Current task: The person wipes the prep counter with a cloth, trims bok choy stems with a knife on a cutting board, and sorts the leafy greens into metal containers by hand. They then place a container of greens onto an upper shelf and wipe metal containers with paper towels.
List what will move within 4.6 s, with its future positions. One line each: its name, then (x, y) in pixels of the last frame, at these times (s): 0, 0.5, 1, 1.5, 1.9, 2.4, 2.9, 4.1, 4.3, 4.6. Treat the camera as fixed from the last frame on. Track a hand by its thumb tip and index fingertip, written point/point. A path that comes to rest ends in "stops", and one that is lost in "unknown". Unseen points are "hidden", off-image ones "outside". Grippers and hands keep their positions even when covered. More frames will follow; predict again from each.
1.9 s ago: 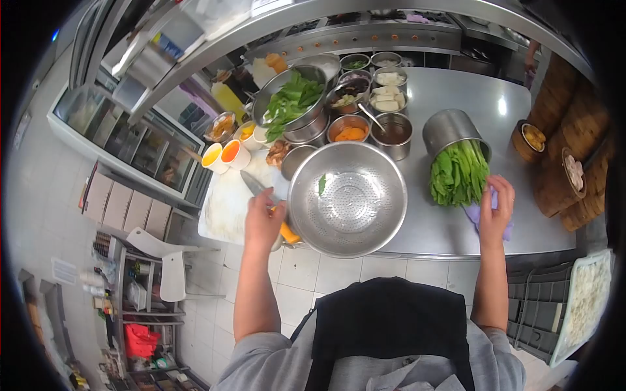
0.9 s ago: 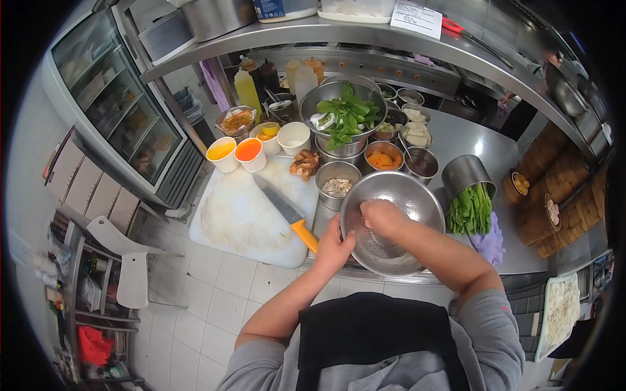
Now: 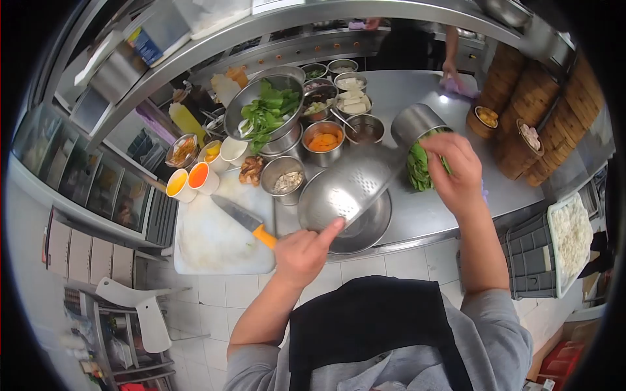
perforated steel colander: (350, 189) (335, 176) (348, 206) (423, 167) (466, 69) (458, 77) (461, 67) stops
steel mixing bowl: (360, 225) (368, 223) (417, 169) (451, 126) (470, 99) hidden hidden hidden hidden hidden
purple cloth: (468, 186) (468, 186) (468, 186) (479, 174) (500, 178) (494, 179) (490, 181) (343, 192) (322, 225) (246, 218)
orange-handled knife: (250, 224) (250, 224) (250, 224) (250, 224) (250, 224) (250, 224) (250, 224) (246, 230) (222, 244) (212, 234)
left hand: (320, 231)/(338, 215) (295, 226)/(278, 198) (321, 238)/(312, 219) (381, 210)/(372, 186) (457, 83)/(449, 84) (458, 78)/(451, 77) (503, 82)/(498, 81) (270, 260)/(279, 249) (232, 271)/(236, 257) (226, 256)/(228, 239)
right hand: (431, 150)/(427, 142) (392, 219)/(395, 204) (463, 186)/(466, 177) (484, 181)/(485, 171) (503, 196)/(506, 179) (500, 193)/(501, 181) (497, 197)/(498, 173) (322, 206)/(317, 185) (312, 237)/(296, 230) (258, 240)/(245, 234)

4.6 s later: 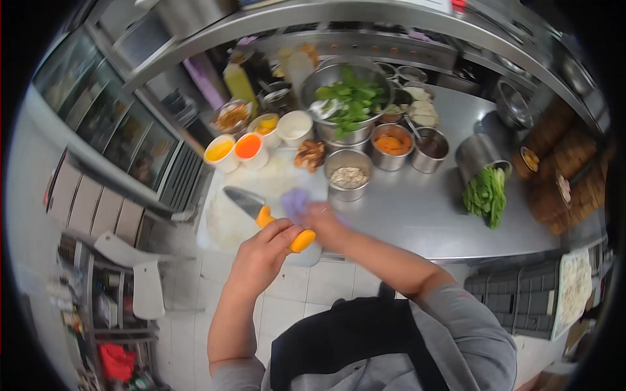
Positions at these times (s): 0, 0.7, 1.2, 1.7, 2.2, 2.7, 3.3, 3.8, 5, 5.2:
steel pot of leafy greens: (483, 175) (483, 175) (487, 174) (498, 197) (495, 207) (499, 204) (500, 206) (540, 223) hidden hidden
purple cloth: (297, 204) (431, 216) (439, 222) stops
orange-handled knife: (265, 216) (280, 201) stops
stack of steel bowls: (571, 71) (571, 71) (571, 71) (571, 71) (571, 71) (571, 71) (571, 71) (571, 71) (537, 33) (541, 37)
left hand: (292, 246)/(300, 228) (354, 228)/(357, 211) (496, 165)/(501, 147) (489, 184)/(486, 166) (486, 223)/(467, 202) (492, 209)/(492, 167) (485, 221)/(478, 181) (579, 134)/(590, 113) (549, 37)/(538, 22) (553, 42)/(543, 24)
right hand: (310, 231)/(297, 222) (440, 231)/(440, 213) (495, 210)/(509, 193) (514, 183)/(509, 165) (528, 210)/(548, 184) (503, 218)/(531, 201) (487, 242)/(501, 232) (531, 254)/(542, 248) unknown

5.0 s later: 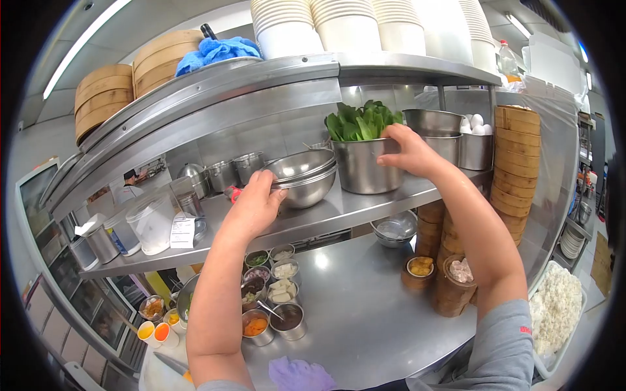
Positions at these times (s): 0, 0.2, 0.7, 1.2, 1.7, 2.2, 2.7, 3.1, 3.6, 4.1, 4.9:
steel pot of leafy greens: (368, 153) (363, 147) (360, 131) stops
purple cloth: (300, 375) (300, 375) (300, 375) (300, 375) (300, 375) (297, 378) outside (295, 366) stops
stack of steel bowls: (300, 179) (309, 177) (343, 170) (349, 168) hidden hidden hidden hidden hidden hidden hidden
left hand: (282, 189)/(272, 180) (292, 187)/(282, 174) (332, 181)/(319, 166) (346, 180)/(332, 161) (382, 304)/(377, 291) (291, 387)/(285, 373) outside outside outside unknown
right hand: (382, 159)/(385, 137) (375, 153)/(375, 131) (375, 147)/(375, 128) (390, 162)/(389, 139) (373, 188)/(388, 147) outside/(277, 375) outside (212, 370)/(207, 362) (206, 320)/(200, 311) unknown

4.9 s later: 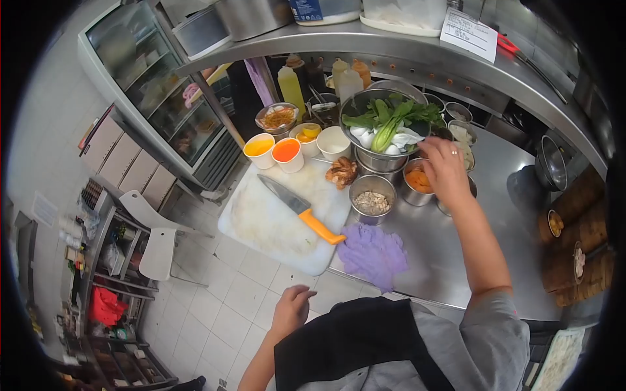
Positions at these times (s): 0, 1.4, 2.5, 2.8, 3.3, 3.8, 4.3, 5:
small steel container for chopped food: (372, 199) (404, 232) (233, 234) (229, 229) (235, 220) (262, 184) (301, 185) (309, 197)
white paper towel: hidden hidden outside outside outside (254, 66) (286, 174) (282, 201)
left hand: (306, 297)/(313, 291) (359, 214)/(369, 221) (208, 220)/(225, 212) (209, 213)/(226, 206) (211, 207)/(228, 199) (215, 176)/(247, 161) (257, 169)/(287, 150) (272, 168)/(308, 151)
right hand: (427, 163)/(422, 154) (426, 225)/(417, 199) outside outside unknown

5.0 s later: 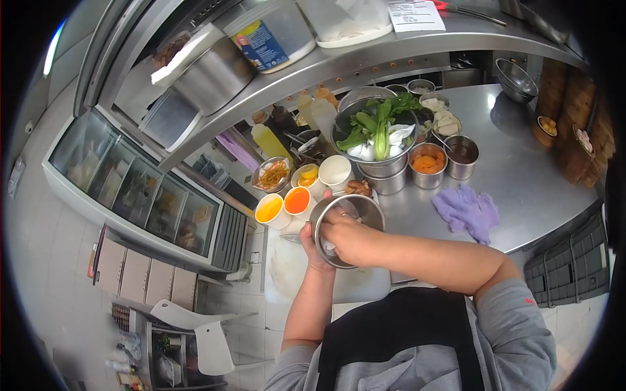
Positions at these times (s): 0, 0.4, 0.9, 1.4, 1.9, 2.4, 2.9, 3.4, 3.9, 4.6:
small steel container for chopped food: (347, 230) (355, 227) (345, 124) (348, 114) (316, 122) (344, 119) (351, 117) (355, 118) (353, 98) (336, 104)
white paper towel: (329, 244) hidden hidden hidden (365, 118) hidden hidden hidden hidden hidden
left hand: (305, 219)/(326, 189) (316, 214)/(341, 189) (320, 116)/(322, 96) (330, 98)/(332, 93) (288, 110)/(293, 104) (305, 108)/(324, 99) (319, 100)/(334, 95) (330, 101)/(335, 101) (323, 96)/(329, 92) (316, 95)/(313, 101)
right hand: (336, 243)/(316, 227) (350, 251)/(342, 243) (322, 138)/(313, 129) (325, 119)/(315, 112) (365, 133)/(357, 132) (328, 109)/(321, 106) (342, 126)/(339, 125) (333, 113)/(331, 113) (343, 89)/(337, 92) (358, 130)/(348, 123)

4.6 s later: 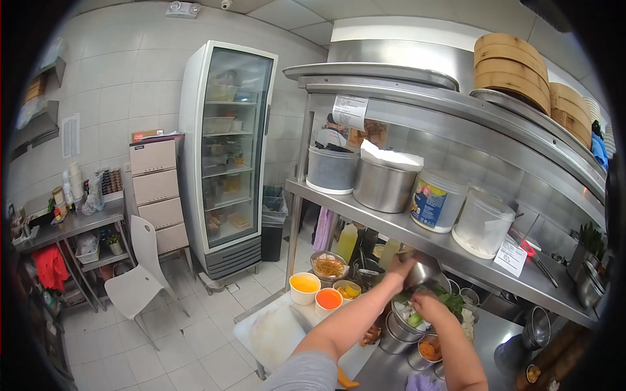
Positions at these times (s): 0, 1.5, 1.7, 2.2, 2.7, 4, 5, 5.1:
small steel container for chopped food: (419, 269) (431, 283) (436, 281) (422, 270) (406, 265) (405, 267) (408, 272) (391, 269)
white paper towel: hidden hidden hidden (427, 287) (440, 298) (432, 288) (441, 286) (455, 287)
left hand: (416, 253)/(408, 253) (419, 258)/(434, 266) (426, 258)/(436, 262) (418, 243)/(425, 245) (395, 241)/(412, 243) (393, 245)/(408, 248) (387, 258)/(404, 256) (370, 259)/(390, 256)
right hand: (416, 296)/(414, 287) (420, 276)/(421, 270) (427, 274)/(428, 264) (429, 291)/(431, 280) (442, 294)/(444, 286) (435, 299)/(437, 287) (444, 284)/(445, 276) (451, 290)/(453, 282)

